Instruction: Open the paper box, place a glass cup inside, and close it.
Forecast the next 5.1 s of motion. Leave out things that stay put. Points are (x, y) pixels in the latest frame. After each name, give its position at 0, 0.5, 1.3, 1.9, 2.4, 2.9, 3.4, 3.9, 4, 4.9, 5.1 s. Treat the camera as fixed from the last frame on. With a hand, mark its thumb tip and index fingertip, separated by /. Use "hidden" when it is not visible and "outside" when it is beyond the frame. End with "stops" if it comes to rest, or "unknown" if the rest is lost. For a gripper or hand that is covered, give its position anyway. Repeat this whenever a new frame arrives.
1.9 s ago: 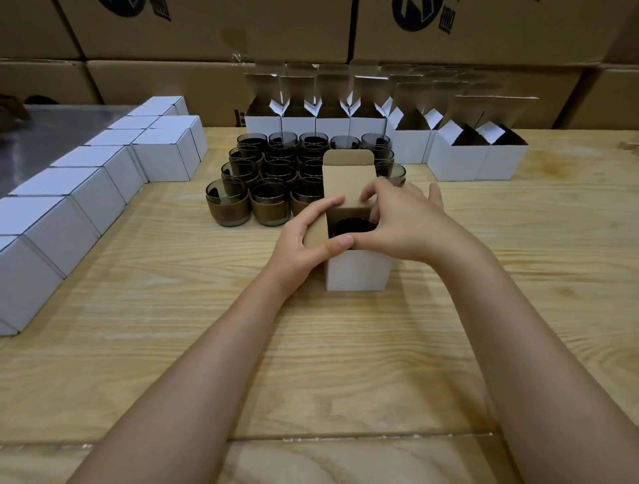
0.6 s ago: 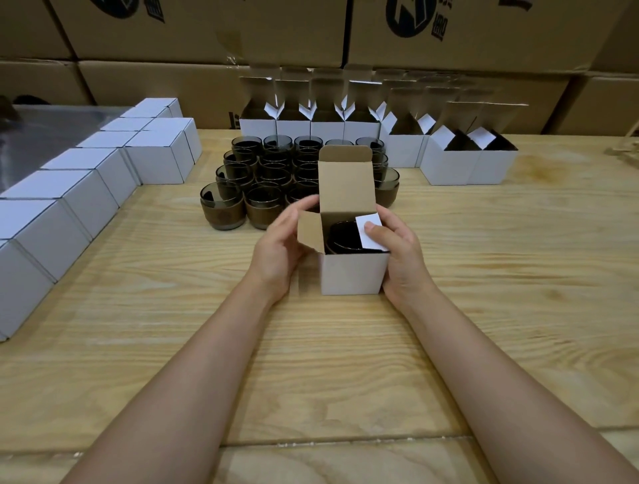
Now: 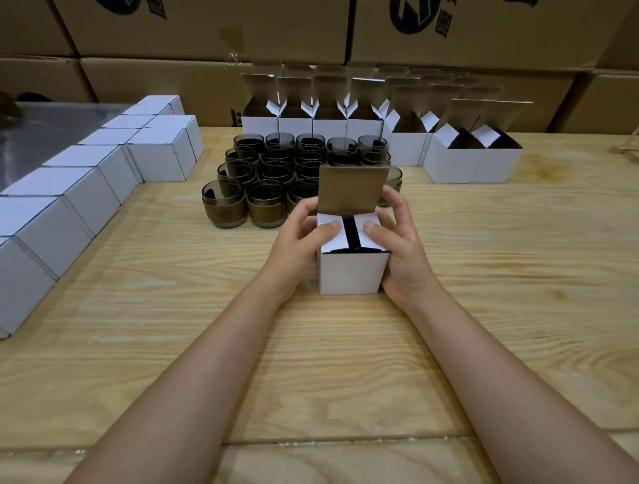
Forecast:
white paper box: (351, 255) (345, 256) (344, 256) (341, 256) (342, 258) (345, 261) (232, 259) (150, 198) (150, 189) (147, 172) (147, 172)
left hand: (338, 225)/(338, 205) (327, 224)/(337, 210) (323, 232)/(337, 211) (330, 255)/(335, 216) (326, 258)/(329, 219) (355, 230)/(354, 221) (252, 267)/(240, 253) (168, 226)/(154, 187) (168, 218)/(151, 173) (186, 195)/(162, 151) (276, 196)/(274, 171)
right hand: (363, 225)/(371, 187) (357, 240)/(359, 218) (354, 250)/(357, 225) (353, 254)/(355, 227) (359, 248)/(356, 235) (362, 237)/(349, 202) (374, 224)/(349, 208) (377, 220)/(353, 210) (375, 221)/(352, 210) (370, 222)/(350, 212) (369, 221)/(350, 212)

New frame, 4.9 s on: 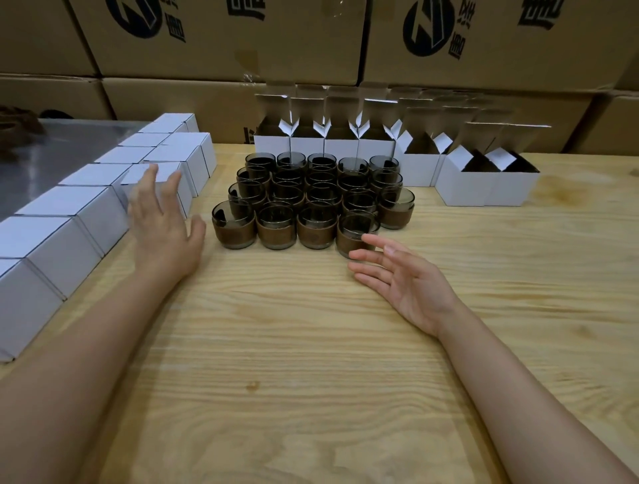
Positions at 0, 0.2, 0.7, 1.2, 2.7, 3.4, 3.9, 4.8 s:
white paper box: (464, 181) (464, 181) (464, 181) (461, 179) (383, 292) (373, 295) (375, 294) (364, 277)
left hand: (196, 216)/(174, 173) (286, 222)/(285, 197) (383, 282)/(390, 278) (383, 282)/(389, 282) (376, 273)/(365, 247) (326, 268)/(341, 261) (333, 269)/(355, 235) (334, 263)/(330, 221)
right hand: (382, 249)/(360, 237) (380, 249)/(360, 237) (431, 221)/(421, 210) (462, 186)/(456, 194) (442, 249)/(422, 230) (418, 267)/(403, 238) (414, 272)/(390, 231) (387, 203)/(395, 204)

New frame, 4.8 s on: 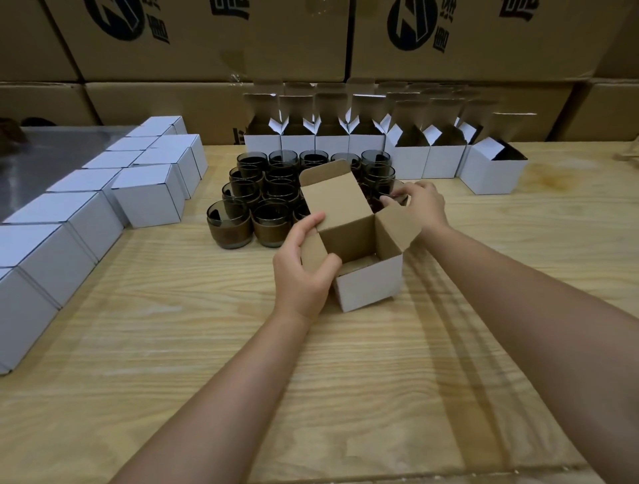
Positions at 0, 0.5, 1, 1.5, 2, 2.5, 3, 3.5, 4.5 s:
dark glass cup with brown sleeve: (398, 197) (414, 215) (435, 173) (371, 243) (358, 251) (361, 257) (361, 257) hidden hidden
left hand: (333, 256)/(327, 214) (340, 252)/(331, 216) (341, 256)/(337, 217) (333, 254)/(336, 217) (333, 254)/(337, 217) (334, 253)/(338, 216) (335, 248)/(331, 206) (355, 243)/(350, 223) (351, 240)/(361, 232)
right hand: (381, 195)/(389, 196) (396, 207)/(420, 211) (444, 141)/(459, 140) (346, 225)/(359, 202) (337, 267)/(355, 226) (446, 180)/(431, 166) (382, 245)/(377, 224) (381, 242)/(378, 216) (378, 266)/(383, 243)

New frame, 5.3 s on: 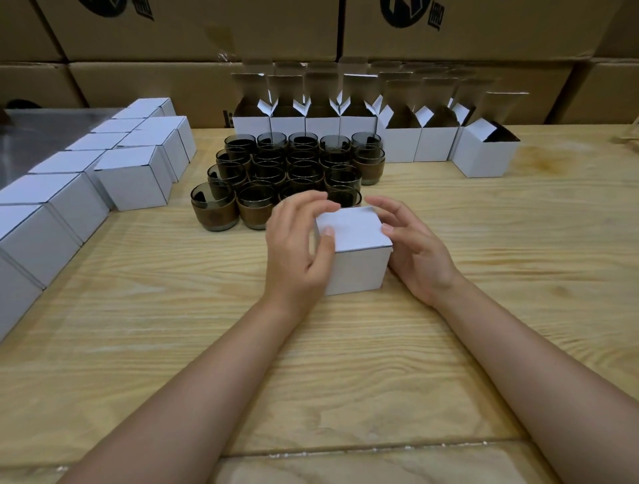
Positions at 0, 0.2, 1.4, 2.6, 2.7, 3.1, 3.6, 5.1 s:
white paper box: (354, 252) (353, 249) (123, 203) (116, 204) stops
white paper box: (486, 150) (486, 150) (486, 150) (486, 150) (486, 150) (486, 150) (479, 147) (324, 250)
left hand: (333, 226)/(337, 208) (382, 257)/(357, 229) (112, 237)/(114, 188) (324, 249)/(335, 243) (327, 250)/(337, 245) (331, 246)/(339, 244) (331, 242)/(339, 242) (337, 223)/(322, 199)
right hand: (379, 230)/(363, 201) (377, 229)/(364, 200) (383, 222)/(360, 208) (371, 228)/(358, 214) (370, 230)/(358, 216) (458, 180)/(489, 167) (480, 150)/(492, 145) (339, 234)/(331, 224)

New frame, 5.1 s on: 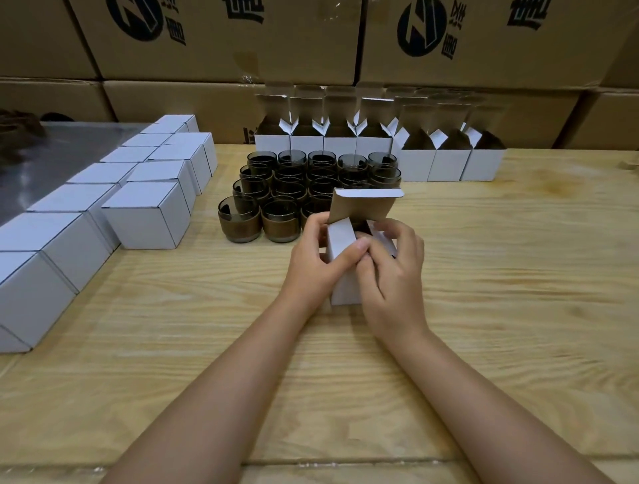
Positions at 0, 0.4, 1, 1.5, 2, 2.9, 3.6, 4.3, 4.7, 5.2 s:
white paper box: (354, 264) (361, 265) (388, 272) (388, 273) (386, 270) (385, 248) (380, 247) (387, 266) stops
dark glass cup with brown sleeve: hidden hidden hidden hidden hidden (423, 224) (399, 183) (379, 212) (376, 233) (369, 244)
left hand: (364, 239)/(348, 216) (351, 234)/(345, 216) (334, 260)/(349, 232) (337, 261)/(366, 223) (337, 258)/(368, 225) (376, 252)/(357, 216) (360, 244)/(340, 202) (353, 251)/(347, 205) stops
right hand: (366, 250)/(355, 240) (393, 241)/(393, 223) (424, 256)/(401, 211) (441, 226)/(427, 210) (381, 228)/(377, 215) (418, 210)/(433, 219) (407, 170)/(419, 168) (389, 209)/(399, 203) (377, 240)/(378, 240) (374, 250)/(376, 260)

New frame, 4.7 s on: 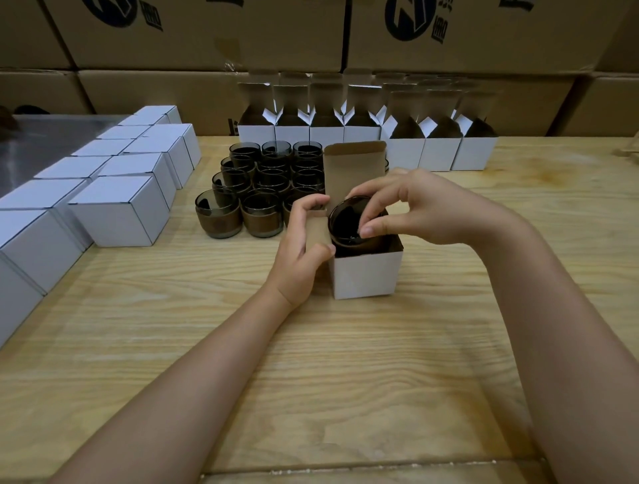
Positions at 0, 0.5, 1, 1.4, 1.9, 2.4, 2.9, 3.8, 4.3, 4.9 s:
white paper box: (364, 261) (362, 259) (361, 257) (358, 255) (357, 254) (358, 253) (361, 253) (359, 256) (233, 277) (121, 254)
left hand: (334, 247)/(331, 199) (334, 244)/(328, 199) (331, 244)/(321, 192) (346, 232)/(316, 205) (331, 229)/(343, 228) (330, 232)/(333, 226) (335, 230)/(314, 231) (340, 230)/(339, 231) (250, 280)/(215, 265) (142, 222)/(115, 173)
right hand: (356, 233)/(356, 234) (355, 243)/(358, 254) (397, 182)/(387, 154) (367, 224)/(348, 204) (374, 219)/(358, 203) (378, 237)/(367, 216) (380, 240)/(376, 216) (379, 238)/(356, 205) (374, 223)/(336, 221) (366, 227)/(335, 223)

